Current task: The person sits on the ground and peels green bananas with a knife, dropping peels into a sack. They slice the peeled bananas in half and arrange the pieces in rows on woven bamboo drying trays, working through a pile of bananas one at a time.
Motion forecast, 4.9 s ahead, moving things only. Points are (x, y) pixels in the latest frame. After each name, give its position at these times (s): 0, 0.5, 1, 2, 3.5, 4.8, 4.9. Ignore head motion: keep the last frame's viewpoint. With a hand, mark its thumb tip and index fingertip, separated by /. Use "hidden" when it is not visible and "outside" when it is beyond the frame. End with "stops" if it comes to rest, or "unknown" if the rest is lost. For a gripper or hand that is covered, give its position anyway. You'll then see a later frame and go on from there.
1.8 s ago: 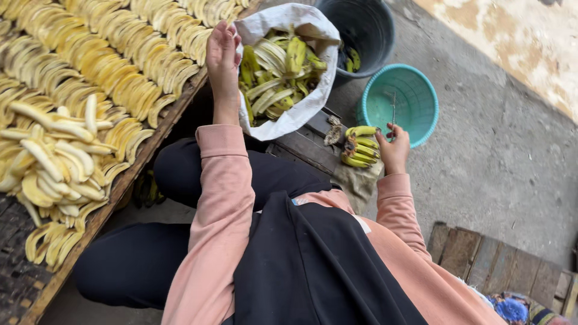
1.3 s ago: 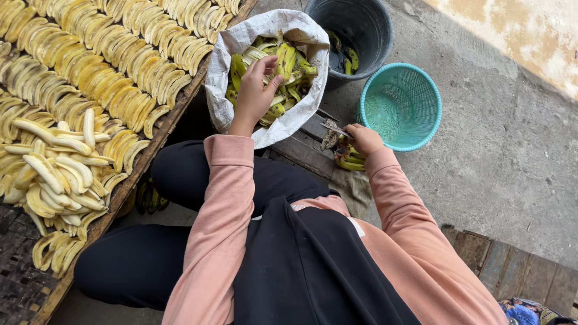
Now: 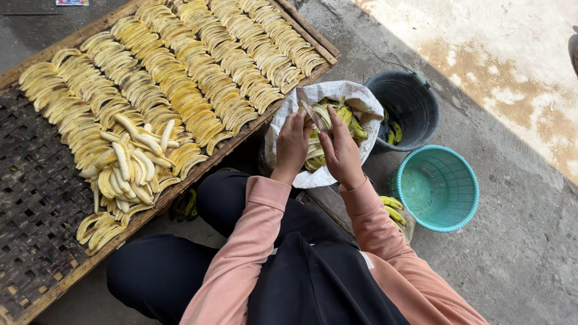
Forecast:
kitchen knife: (318, 122) (314, 111) (328, 124) (316, 101) (342, 114) (281, 149) (281, 149)
small banana: (316, 117) (304, 118) (306, 123) (295, 118) (302, 140) (273, 134) (273, 134)
left hand: (312, 125)/(307, 108) (300, 120)/(303, 108) (305, 125)/(308, 112) (291, 116)/(295, 112) (313, 143)/(311, 116) (259, 116)/(265, 112) (259, 117)/(265, 114)
right hand: (322, 136)/(332, 108) (318, 124)/(315, 117) (339, 111)/(323, 122) (300, 105)/(301, 105) (327, 116)/(328, 116) (288, 160)/(281, 139) (287, 158)/(281, 138)

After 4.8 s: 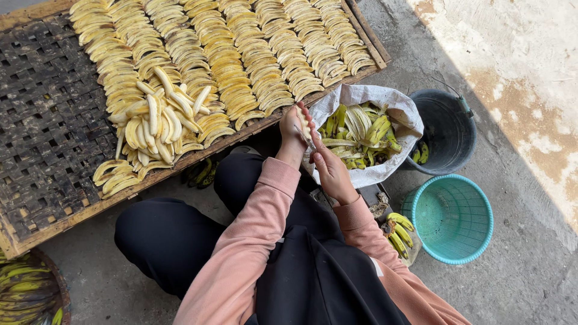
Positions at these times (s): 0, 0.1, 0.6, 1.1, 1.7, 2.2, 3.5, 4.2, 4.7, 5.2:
kitchen knife: (311, 143) (311, 143) (313, 120) (316, 94) (466, 195) hidden (469, 204) (356, 112) (371, 127) (368, 151)
small banana: (303, 125) (304, 126) (309, 125) (292, 99) hidden hidden hidden hidden hidden hidden
small banana: hidden hidden hidden hidden hidden hidden (436, 178) (357, 111) (359, 122) (308, 80)
bunch of green bananas: (398, 233) (398, 233) (398, 233) (398, 233) (398, 233) (398, 238) (410, 247) stops
left hand: (295, 104)/(302, 101) (294, 105)/(301, 103) (302, 107)/(308, 102) (296, 77)/(296, 68) (279, 76)/(281, 70) (387, 196)/(384, 185) (407, 154)/(422, 168) (347, 112)/(350, 97) (350, 120)/(363, 113) (310, 84)/(295, 64)
right hand: (315, 155)/(314, 133) (316, 153)/(314, 132) (314, 138)/(313, 115) (309, 102)/(309, 62) (434, 206)/(460, 201) (407, 236)/(420, 225) (428, 184)/(447, 183) (354, 132)/(375, 108) (385, 121)/(366, 122) (379, 139)/(367, 143)

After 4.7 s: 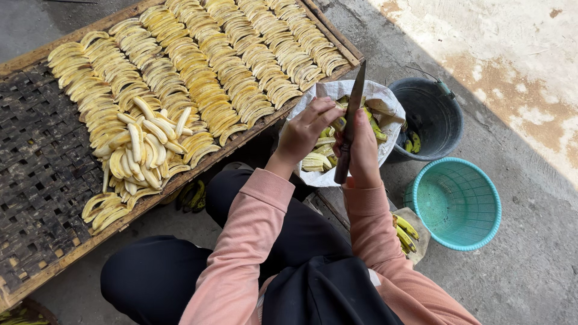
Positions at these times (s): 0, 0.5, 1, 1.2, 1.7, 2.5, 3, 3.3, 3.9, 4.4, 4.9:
kitchen knife: (350, 122) (356, 148) (322, 124) (316, 125) (340, 114) (342, 112) (366, 123) (377, 113) (374, 98) (345, 107) (367, 98)
small banana: (337, 117) (281, 87) (305, 98) (306, 99) (306, 98) (310, 102) (333, 105) (349, 116) (332, 133) (329, 118) (316, 117)
left hand: (328, 117)/(338, 107) (283, 90)/(267, 74) (309, 98)/(297, 83) (311, 98)/(296, 75) (299, 95)/(309, 89) (308, 101)/(317, 89) (328, 113)/(340, 109) (335, 122)/(338, 114) (336, 142)/(339, 107) (332, 127)/(331, 106) (322, 105)/(331, 95)
right hand: (362, 113)/(344, 117) (364, 135)/(354, 140) (324, 137)/(332, 109) (324, 139)/(324, 116) (342, 132)/(342, 109) (343, 121)/(342, 103) (372, 110)/(370, 97) (372, 109)/(357, 103) (357, 97)/(352, 102) (334, 119)/(337, 99) (351, 105)/(349, 95)

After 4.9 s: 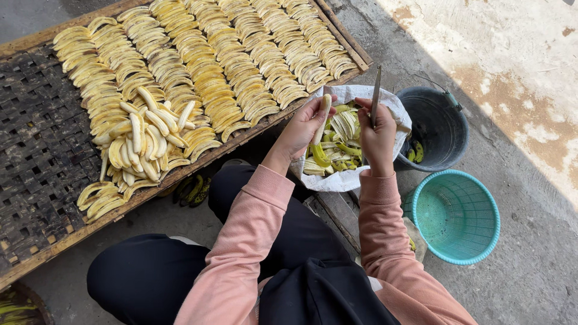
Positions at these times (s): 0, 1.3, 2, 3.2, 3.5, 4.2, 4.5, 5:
kitchen knife: (375, 104) (359, 135) (302, 138) (304, 101) (355, 90) (402, 203) (416, 237) (401, 231)
small banana: (322, 119) (300, 114) (297, 123) (280, 104) (203, 100) hidden hidden hidden
bunch of green bananas: (411, 244) (411, 244) (411, 244) hidden hidden (400, 249) (393, 243) (385, 244)
left hand: (328, 108)/(338, 99) (280, 90)/(292, 81) (271, 98)/(285, 94) (284, 85)/(285, 77) (162, 93)/(183, 87) (402, 227)/(400, 209) (382, 236)/(376, 220) (381, 242)/(374, 225)
right hand: (357, 110)/(357, 100) (356, 138)/(364, 114) (311, 153)/(308, 129) (294, 106)/(294, 67) (351, 104)/(374, 63) (411, 250)/(422, 251) (401, 234)/(414, 234) (403, 237)/(412, 230)

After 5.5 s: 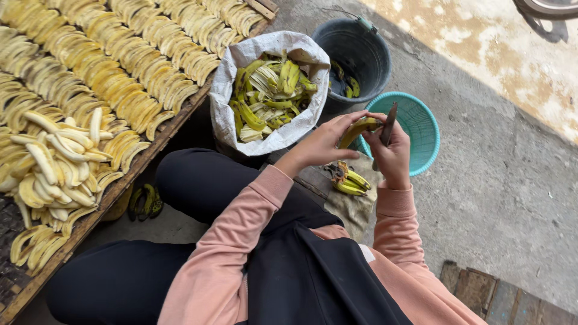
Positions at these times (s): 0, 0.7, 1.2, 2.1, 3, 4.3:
kitchen knife: (387, 132) (266, 66) (264, 53) (290, 95) (330, 2) (312, 39)
small banana: (358, 129) (254, 66) (255, 64) (188, 37) (273, 81) (228, 82)
left hand: (356, 155)/(359, 109) (263, 66)/(251, 44) (254, 68)/(257, 49) (191, 42)/(163, 23) (266, 89)/(277, 78) (214, 52)/(226, 45)
right hand: (366, 132)/(373, 116) (271, 84)/(285, 43) (267, 71)/(274, 56) (294, 72)/(280, 82) (316, 23)/(314, 22) (298, 32)/(299, 23)

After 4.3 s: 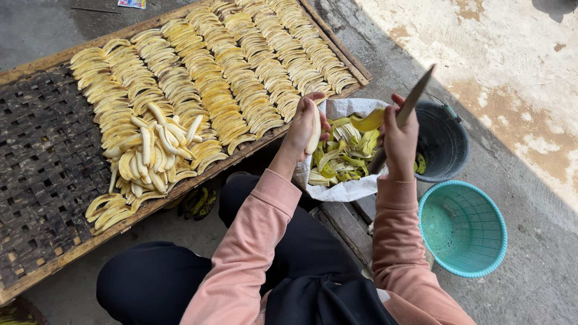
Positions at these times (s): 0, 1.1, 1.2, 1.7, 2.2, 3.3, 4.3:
kitchen knife: (404, 114) hidden hidden (306, 111) (420, 155) (389, 244) (372, 134)
small banana: (312, 127) (307, 133) (309, 135) (296, 126) (193, 131) hidden hidden
small banana: hidden hidden hidden hidden hidden (386, 250) (330, 112)
bunch of green bananas: (404, 258) (404, 258) (404, 258) (404, 258) (404, 258) (376, 255) hidden
left hand: (311, 101)/(323, 97) (286, 105)/(300, 108) (288, 106)/(302, 110) (296, 102)/(303, 100) (179, 104)/(192, 105) (378, 252)/(369, 238) (337, 124)/(343, 109)
right hand: (393, 105)/(394, 98) (313, 146)/(309, 127) (314, 144)/(310, 124) (306, 132)/(312, 102) (410, 149)/(441, 128) (381, 244)/(394, 239) (370, 144)/(383, 114)

